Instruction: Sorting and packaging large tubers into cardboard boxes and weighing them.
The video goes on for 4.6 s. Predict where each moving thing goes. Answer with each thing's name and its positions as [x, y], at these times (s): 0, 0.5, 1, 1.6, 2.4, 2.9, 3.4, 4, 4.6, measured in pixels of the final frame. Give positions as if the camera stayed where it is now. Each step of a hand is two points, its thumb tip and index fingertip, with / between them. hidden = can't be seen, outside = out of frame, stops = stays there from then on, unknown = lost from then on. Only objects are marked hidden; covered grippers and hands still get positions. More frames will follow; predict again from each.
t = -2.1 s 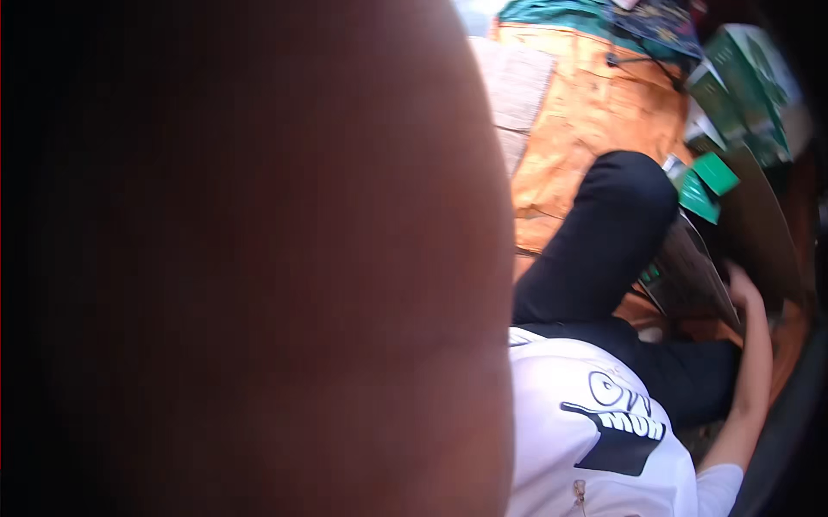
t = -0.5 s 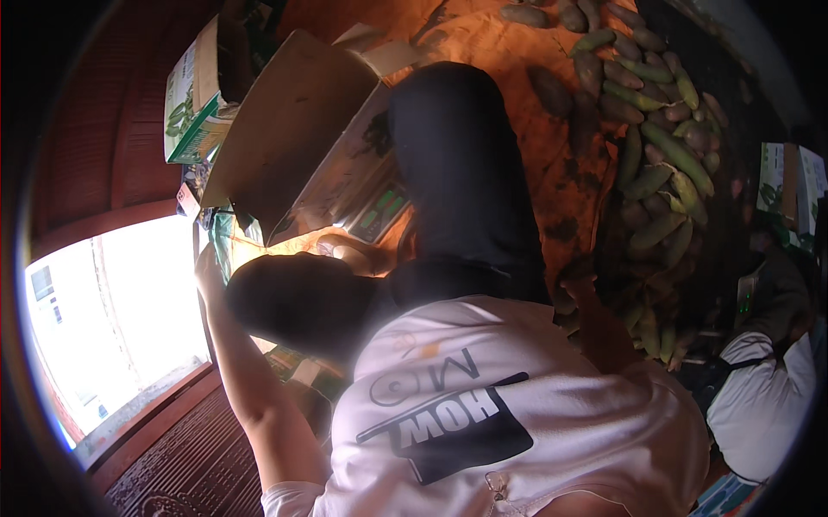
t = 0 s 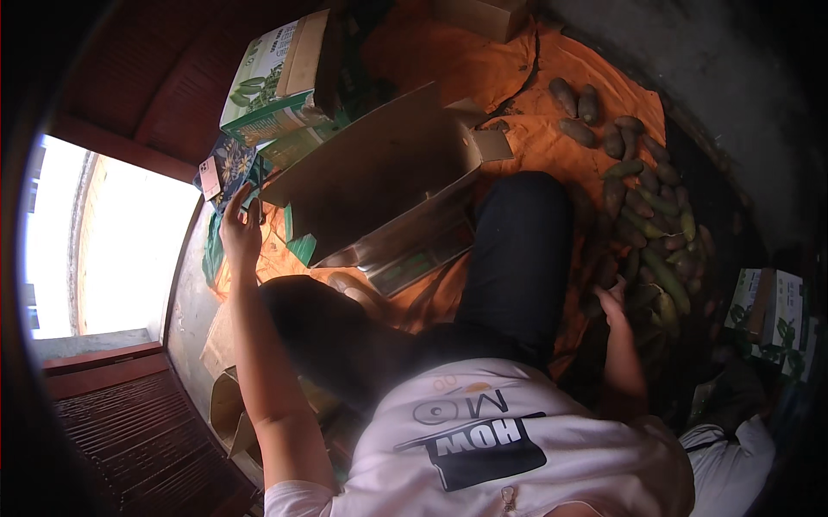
large brown tuber: [604, 274] [546, 89] [398, 181] hidden hidden hidden hidden hidden hidden
left hand: [261, 195]/[254, 179] [310, 161]/[302, 151] [309, 165]/[308, 166] [312, 161]/[314, 153] [262, 183]/[261, 171] [259, 231]/[259, 224] [258, 238]/[258, 233] [254, 236]/[254, 230] [252, 237]/[252, 224]
right hand: [596, 287]/[620, 276] [554, 125]/[564, 61] [423, 180]/[393, 163] [533, 113]/[527, 95] [587, 363]/[590, 360] [620, 341]/[620, 345] [627, 335]/[621, 336] [627, 328]/[621, 326] [635, 317]/[628, 315]

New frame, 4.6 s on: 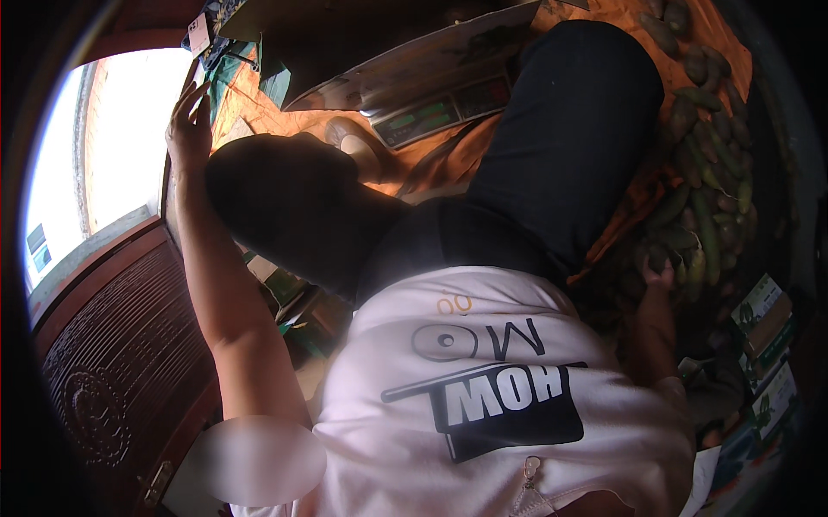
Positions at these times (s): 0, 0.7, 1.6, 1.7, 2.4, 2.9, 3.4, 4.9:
left hand: [205, 97]/[206, 81] [348, 329]/[357, 316] [356, 321]/[360, 321] [355, 322]/[359, 319] [357, 340]/[364, 322] [350, 301]/[347, 290] [366, 300]/[361, 283] [458, 254]/[469, 238]
right hand: [668, 255]/[661, 248] [676, 184]/[680, 164] [490, 246]/[474, 234] [490, 242]/[476, 229] [481, 231]/[468, 217] [466, 224]/[454, 210] [408, 271]/[396, 254] [529, 290]/[532, 265]

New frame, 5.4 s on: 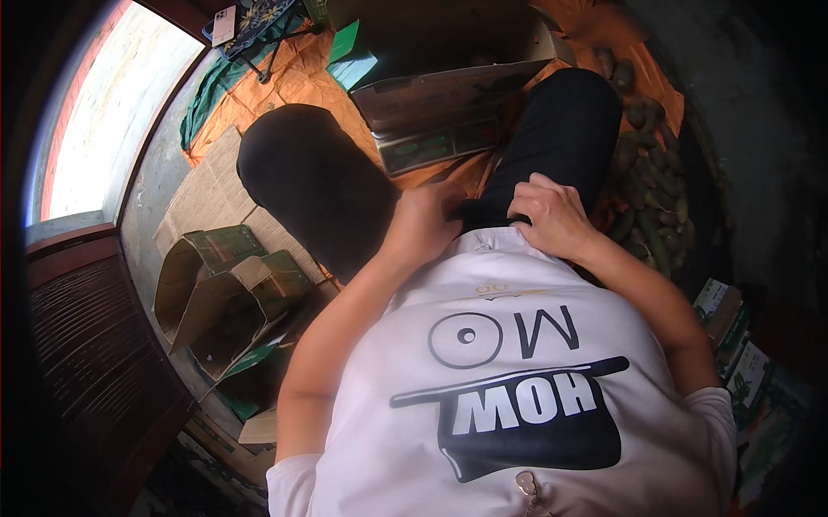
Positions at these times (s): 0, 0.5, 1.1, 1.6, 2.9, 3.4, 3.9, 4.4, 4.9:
thick green tuber: hidden hidden hidden hidden hidden hidden [700, 136] outside [394, 68]
left hand: [456, 221]/[461, 194] [390, 288]/[386, 266] [427, 232]/[427, 222] [428, 239]/[434, 231] [330, 83]/[339, 71] outside outside outside outside
right hand: [523, 222]/[521, 216] [511, 217]/[512, 216] [502, 208]/[508, 204] [512, 217]/[513, 217] [628, 365]/[646, 379] [591, 302]/[614, 311] [689, 123]/[711, 126] outside [414, 76]/[394, 62]

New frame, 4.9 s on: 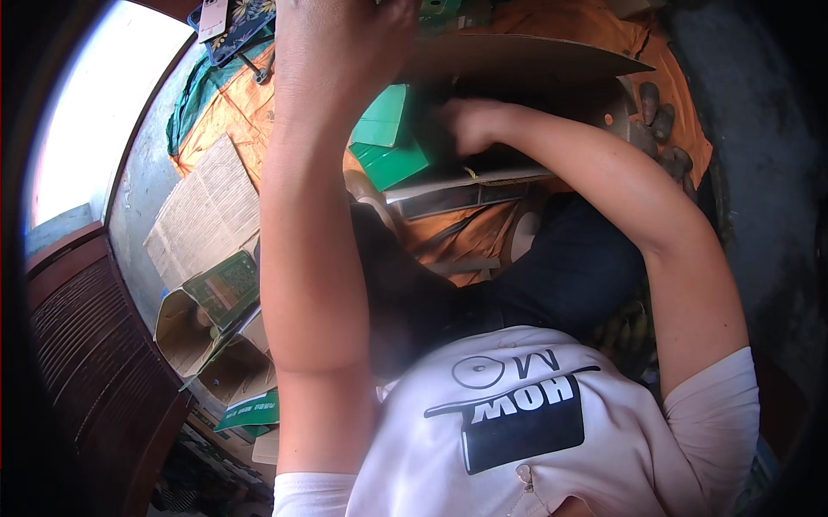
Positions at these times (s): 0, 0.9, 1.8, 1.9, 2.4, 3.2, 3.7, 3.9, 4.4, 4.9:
green tuber with long root: hidden hidden hidden hidden hidden hidden [647, 314] [733, 262] [473, 123] hidden
left hand: outside outside [300, 133]/[297, 109] [284, 135]/[281, 112] [297, 125]/[293, 106] [309, 140]/[302, 117] [405, 49]/[409, 11] [434, 41]/[440, 9] [430, 42]/[431, 26] [441, 50]/[441, 30]
right hand: [460, 154]/[433, 119] [628, 287]/[629, 279] [552, 370]/[551, 365] [571, 370]/[576, 366] [556, 391]/[575, 389] [568, 369]/[583, 369] [653, 311]/[661, 308] [729, 267]/[740, 260] [519, 142]/[510, 107] [700, 184]/[705, 165]

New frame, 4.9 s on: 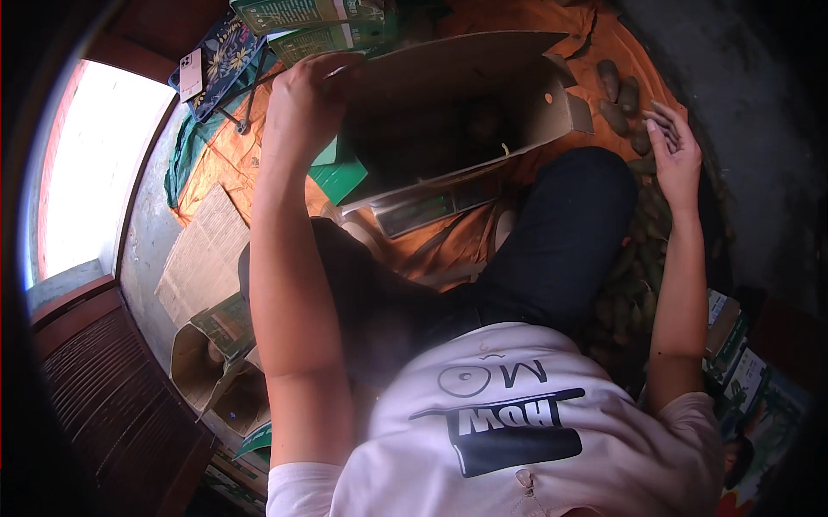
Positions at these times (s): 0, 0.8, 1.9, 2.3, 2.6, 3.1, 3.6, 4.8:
tapered green tuber: hidden hidden hidden hidden [586, 318] [647, 138] hidden hidden
left hand: [352, 69]/[351, 53] [244, 87]/[250, 68] [212, 144]/[213, 133] [225, 139]/[225, 127] [280, 69]/[286, 53] [359, 63]/[354, 50] [353, 69]/[352, 59] [286, 58]/[289, 52]
right hand: [644, 123]/[644, 103] [549, 339]/[551, 332] [549, 363]/[557, 369] [555, 361]/[566, 367] [575, 330]/[586, 324] [672, 172]/[669, 122] [458, 120]/[432, 87] [576, 292]/[574, 286]

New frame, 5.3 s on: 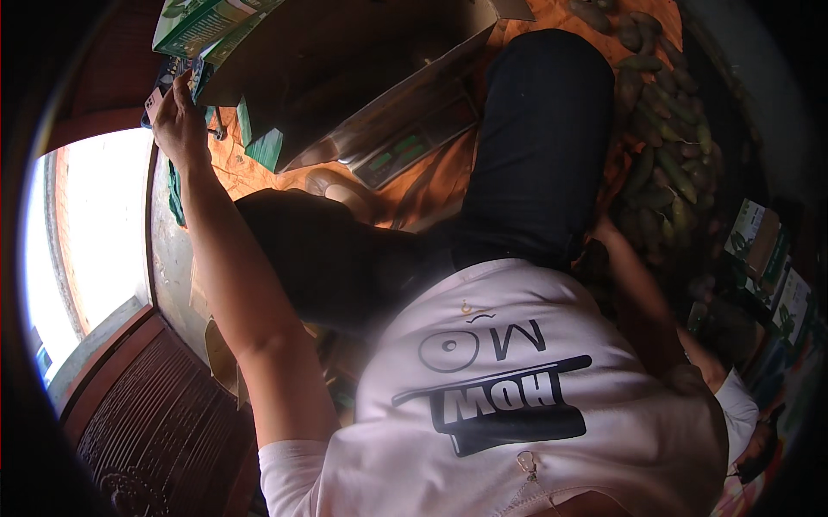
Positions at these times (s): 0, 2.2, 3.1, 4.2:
long curved green tuber: hidden [644, 235] [706, 74] [365, 14]
right hand: [567, 204]/[564, 197] [650, 235]/[659, 218] [726, 86]/[742, 78] [384, 25]/outside

